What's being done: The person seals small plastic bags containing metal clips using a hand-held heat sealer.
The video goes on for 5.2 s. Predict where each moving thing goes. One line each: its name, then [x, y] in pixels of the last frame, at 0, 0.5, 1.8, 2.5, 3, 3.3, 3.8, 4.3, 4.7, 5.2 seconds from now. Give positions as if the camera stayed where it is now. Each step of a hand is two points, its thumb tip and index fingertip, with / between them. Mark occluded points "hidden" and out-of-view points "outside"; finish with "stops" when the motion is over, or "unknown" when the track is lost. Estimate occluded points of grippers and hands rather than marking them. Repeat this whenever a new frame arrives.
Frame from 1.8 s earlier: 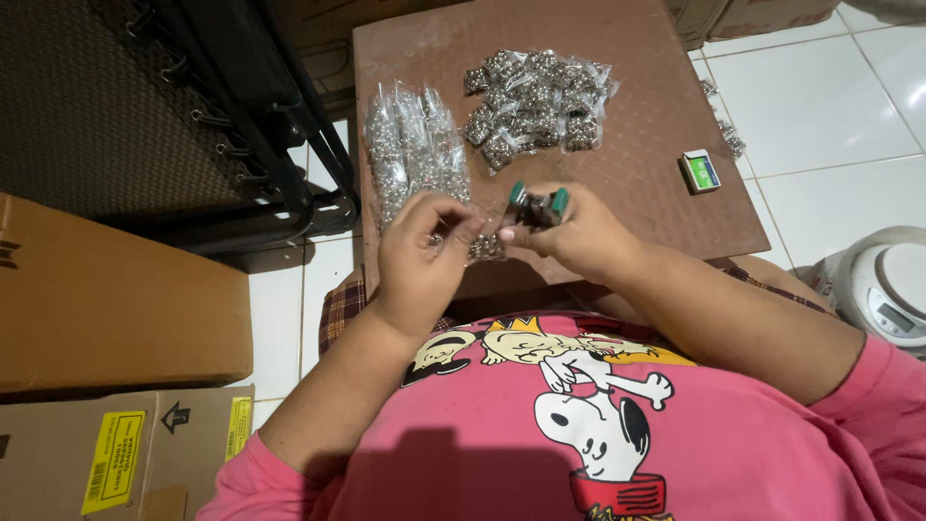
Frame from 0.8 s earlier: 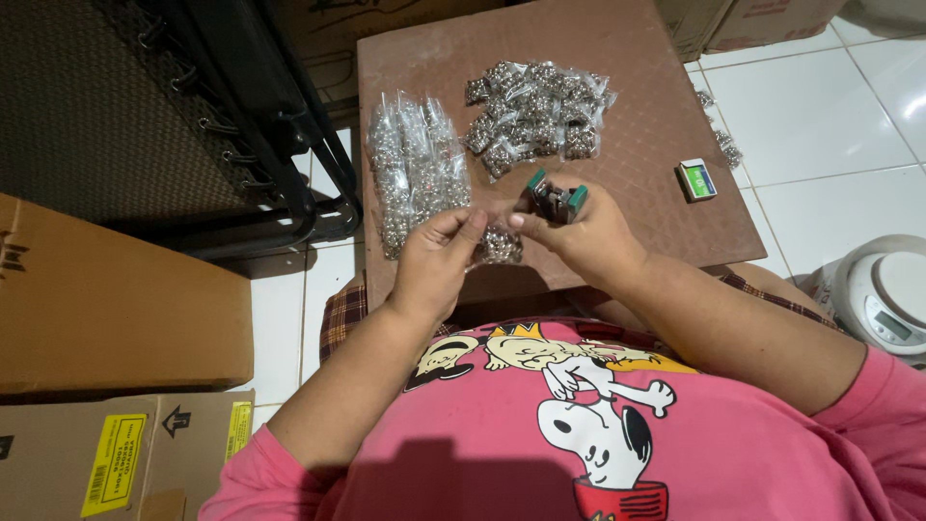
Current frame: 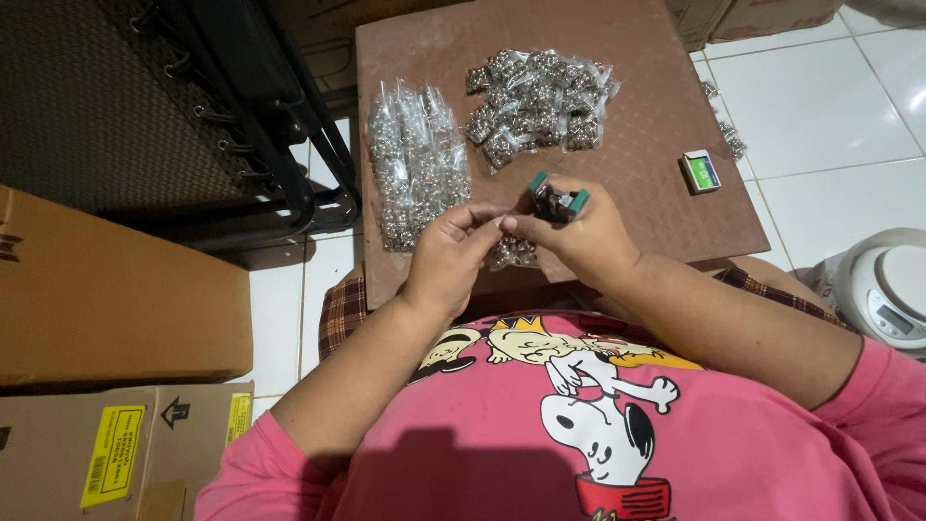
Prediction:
small plastic bag of metal clips: [511, 247] [514, 246] [517, 248] [512, 257] [516, 258] [514, 255] [515, 257] [511, 251] [515, 256] [511, 267]
left hand: [506, 221]/[507, 210] [510, 221]/[508, 210] [509, 232]/[519, 215] [499, 229]/[500, 214] [508, 235]/[511, 219] [508, 230]/[509, 223] [506, 233]/[506, 222] [499, 234]/[503, 225] [510, 235]/[510, 225] [513, 243]/[506, 224]

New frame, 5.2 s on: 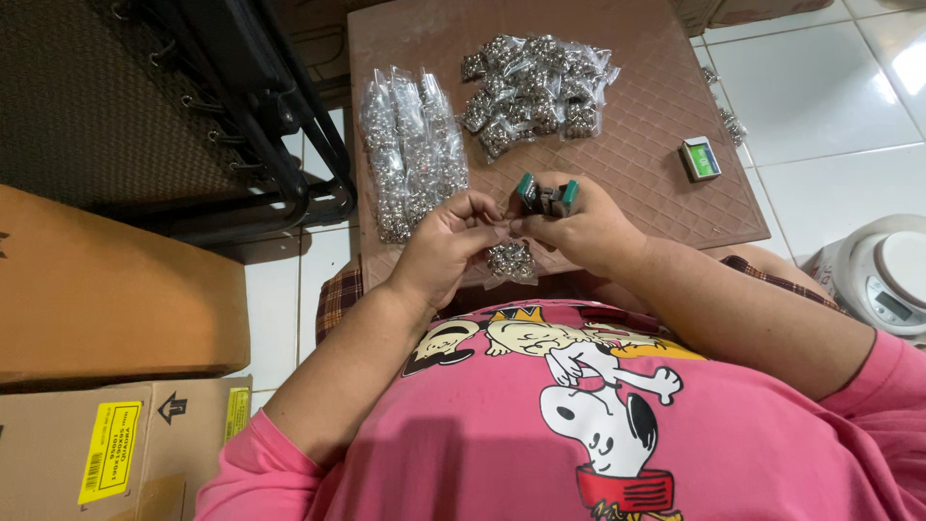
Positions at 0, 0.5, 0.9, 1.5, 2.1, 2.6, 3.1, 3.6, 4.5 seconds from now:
green and metal stapler: [546, 197] [548, 197] [540, 202] [544, 197] [546, 200] [545, 203] [542, 202] [551, 190] [519, 216]
small plastic bag of metal clips: [508, 256] [505, 250] [507, 251] [504, 244] [510, 251] [505, 248] [502, 246] [498, 232] [464, 220]
left hand: [510, 232]/[503, 213] [498, 223]/[499, 209] [505, 233]/[503, 214] [494, 230]/[502, 219] [501, 232]/[505, 218] [494, 229]/[497, 216] [495, 226]/[500, 205] [494, 220]/[491, 200] [477, 206]/[475, 203]
right hand: [507, 226]/[509, 211] [501, 229]/[511, 210] [502, 231]/[507, 213] [502, 234]/[507, 208] [505, 230]/[511, 215] [513, 233]/[514, 224] [512, 229]/[523, 226] [503, 224]/[509, 206] [515, 238]/[521, 202]

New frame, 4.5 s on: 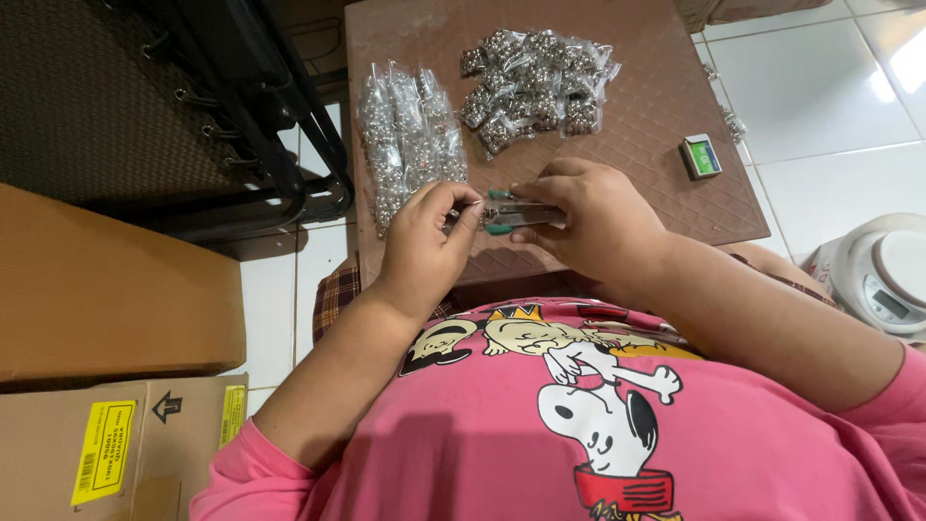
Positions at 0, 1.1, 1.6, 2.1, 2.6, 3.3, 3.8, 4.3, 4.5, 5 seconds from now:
green and metal stapler: [521, 213] [520, 230] [519, 232] [519, 235] [532, 203] [614, 98] [611, 111] [633, 117] [576, 141] [544, 185]
small plastic bag of metal clips: [466, 217] [480, 232] [481, 234] [484, 237] [472, 216] [573, 120] [569, 127] [578, 131] stops
small plastic bag of metal clips: hidden hidden hidden hidden hidden [452, 214] [460, 220] [464, 219] [474, 223] [486, 212]
left hand: [479, 203]/[477, 199] [512, 245]/[503, 211] [518, 246]/[503, 216] [515, 249]/[504, 224] [506, 226]/[492, 209] [424, 177]/[423, 168] [452, 209]/[459, 195] [458, 210]/[471, 197] [475, 213]/[481, 203] [519, 222]/[494, 170]
right hand: [517, 235]/[524, 199] [522, 246]/[523, 221] [523, 249]/[522, 225] [527, 249]/[526, 230] [511, 247]/[529, 185] [573, 136]/[595, 121] [578, 133]/[603, 128] [612, 128]/[617, 133] [546, 174]/[554, 159] [503, 216]/[512, 203]

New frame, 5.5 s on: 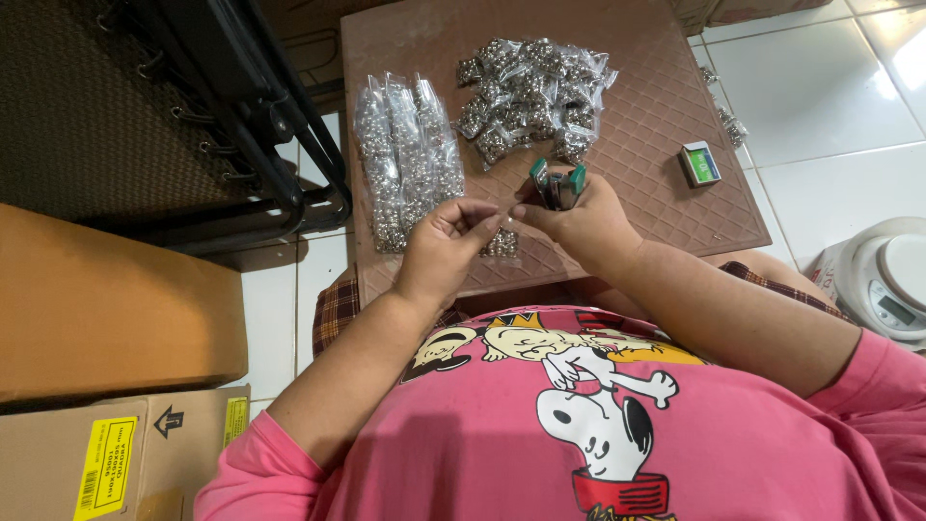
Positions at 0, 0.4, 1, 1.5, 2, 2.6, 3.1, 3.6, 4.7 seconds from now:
left hand: [502, 218]/[498, 202] [509, 232]/[496, 201] [537, 256]/[525, 215] [507, 210]/[507, 210] [505, 217]/[506, 206] [508, 219]/[515, 203] [505, 219]/[498, 207] [496, 223]/[502, 215] [507, 228]/[508, 216]

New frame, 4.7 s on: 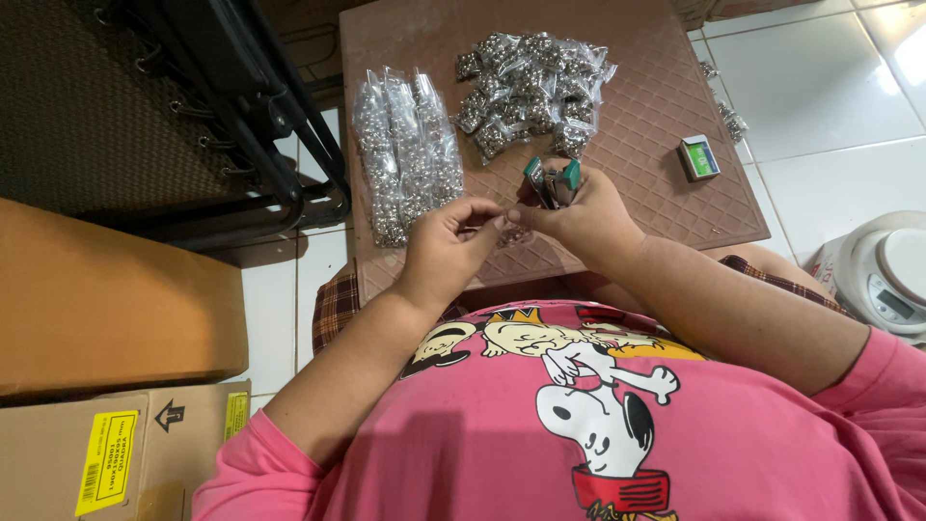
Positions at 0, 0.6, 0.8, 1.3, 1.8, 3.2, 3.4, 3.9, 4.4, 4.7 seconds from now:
green and metal stapler: [551, 182] [539, 206] [545, 200] [540, 199] [541, 200] [537, 197] [534, 202] [533, 208] [529, 218] [521, 230]
small plastic bag of metal clips: [512, 234] [507, 255] [506, 260] [510, 249] [507, 249] [509, 237] [511, 242] [508, 245] [477, 226] [476, 230]
right hand: [502, 215]/[514, 194] [496, 234]/[503, 218] [505, 235]/[517, 221] [493, 228]/[505, 209] [497, 231]/[501, 209] [499, 232]/[505, 204] [509, 235]/[504, 203] [510, 239]/[508, 207] [522, 242]/[529, 201] [517, 252]/[533, 223]

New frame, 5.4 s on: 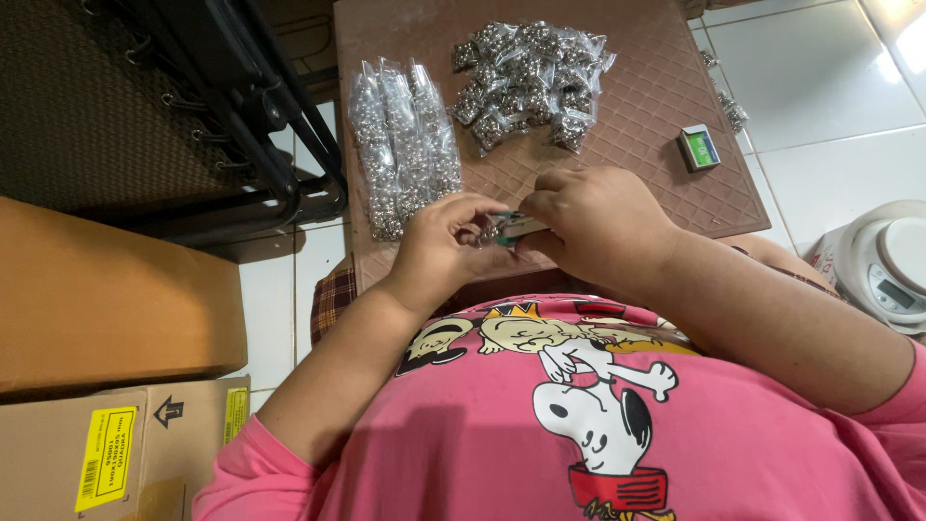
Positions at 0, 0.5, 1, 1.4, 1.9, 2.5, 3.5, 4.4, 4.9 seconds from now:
green and metal stapler: [519, 227] [519, 231] [527, 211] [526, 185] [568, 117] [559, 161] [516, 190] [550, 161] [538, 178]
small plastic bag of metal clips: [488, 232] [489, 235] [483, 224] [499, 217] [533, 146] [532, 134] stops
small plastic bag of metal clips: hidden hidden hidden hidden [446, 194] [446, 194] [488, 214] [500, 210] [501, 222]
left hand: [524, 254]/[507, 208] [520, 245]/[508, 217] [509, 237]/[498, 190] [493, 217]/[493, 200] [450, 203]/[450, 193] [440, 187]/[435, 164] [468, 201]/[485, 197] [500, 192]/[500, 190] [498, 196]/[500, 191]
right hand: [525, 250]/[542, 224] [527, 251]/[545, 231] [527, 246]/[538, 196] [521, 220]/[519, 207] [540, 148]/[552, 139] [546, 184]/[549, 173] [500, 219]/[500, 191] [498, 194]/[515, 180] [491, 203]/[503, 187]

